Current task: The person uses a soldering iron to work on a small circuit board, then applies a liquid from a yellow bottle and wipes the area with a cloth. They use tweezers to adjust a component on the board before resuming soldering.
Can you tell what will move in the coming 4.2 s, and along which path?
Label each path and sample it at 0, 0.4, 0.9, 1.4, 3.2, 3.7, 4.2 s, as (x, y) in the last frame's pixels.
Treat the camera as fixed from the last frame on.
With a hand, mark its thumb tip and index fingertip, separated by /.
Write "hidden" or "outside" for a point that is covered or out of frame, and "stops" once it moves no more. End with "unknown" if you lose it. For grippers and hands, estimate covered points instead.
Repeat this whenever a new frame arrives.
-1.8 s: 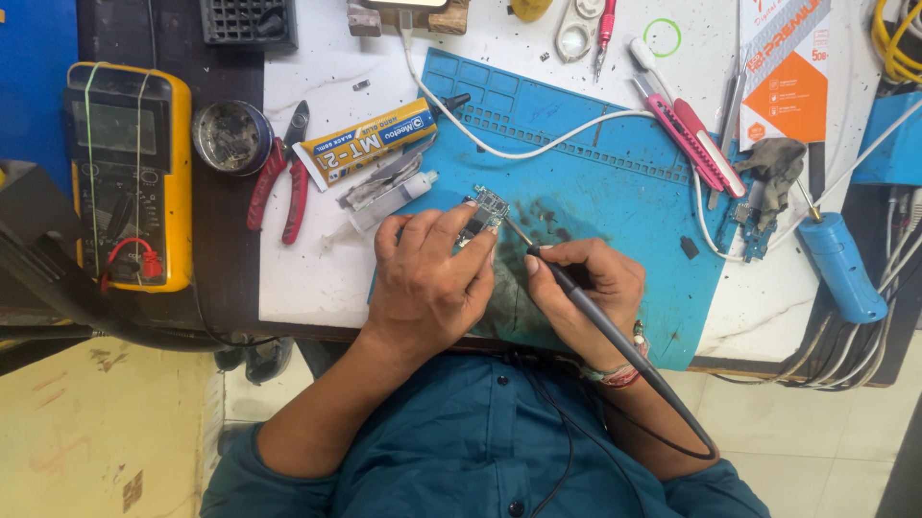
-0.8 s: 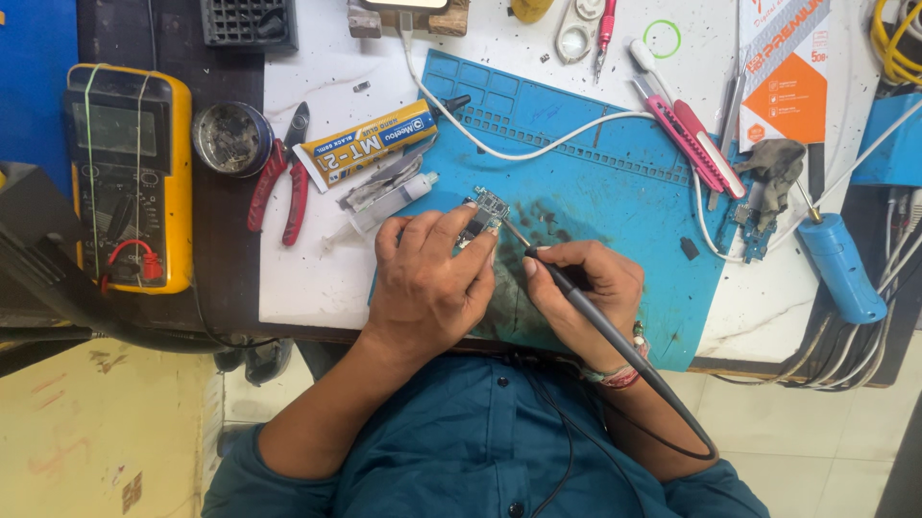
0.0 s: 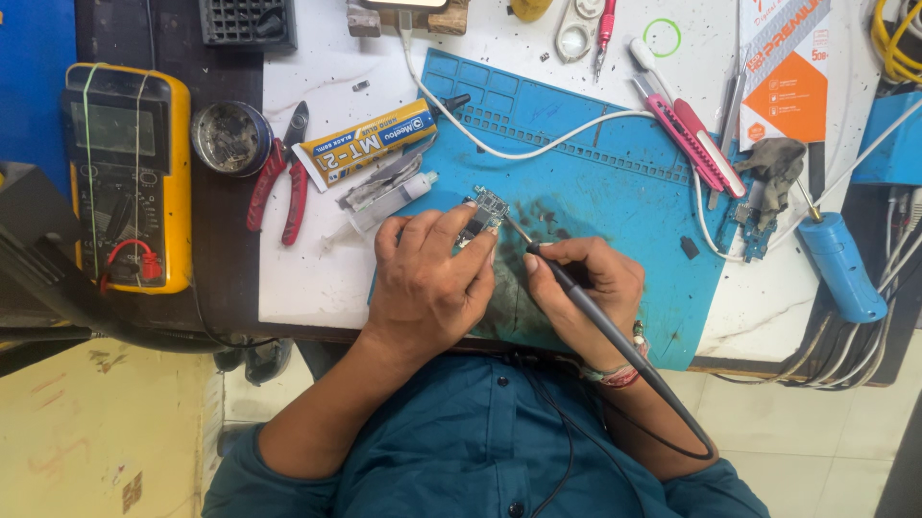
small circuit board: (481, 216) (480, 216) (480, 217) (479, 217) (441, 243) stops
left hand: (488, 260)/(490, 233) (488, 260)/(489, 233) (487, 260)/(489, 234) (488, 261)/(488, 234) (302, 312)/(303, 265) (358, 292)/(369, 255) (367, 287)/(370, 261)

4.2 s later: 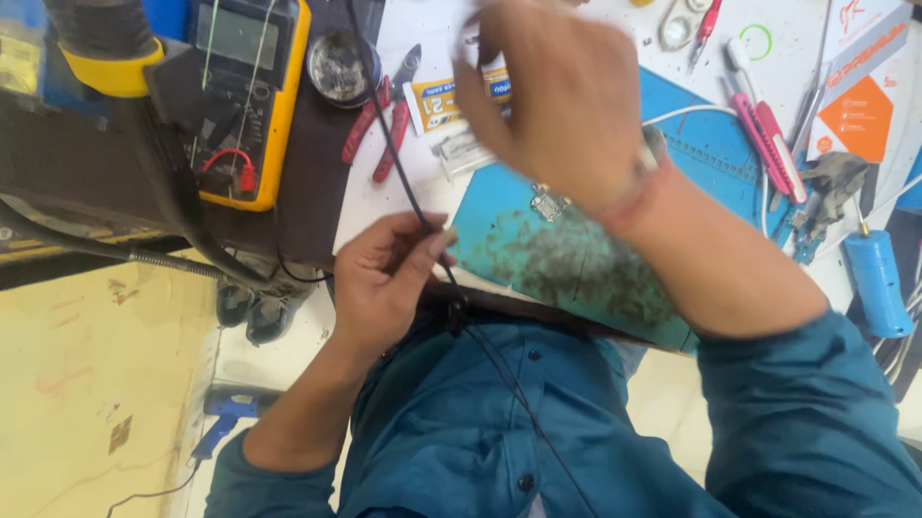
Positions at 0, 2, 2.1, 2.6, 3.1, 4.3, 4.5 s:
small circuit board: (552, 200) (567, 188) (566, 187) (568, 184) (563, 185) (561, 189) (558, 191)
yellow squeeze bottle: hidden (685, 19) (718, 42) (660, 169) (655, 168) (655, 171) (705, 129)
left hand: (439, 243)/(443, 220) (561, 230)/(556, 171) (558, 229)/(556, 177) (559, 227)/(560, 195) stops
right hand: (472, 67)/(484, 53) (680, 17)/(686, 4) (678, 92)/(712, 45) (662, 186)/(658, 152) (660, 172)/(645, 154) (669, 180)/(665, 157) (678, 143)/(714, 105)

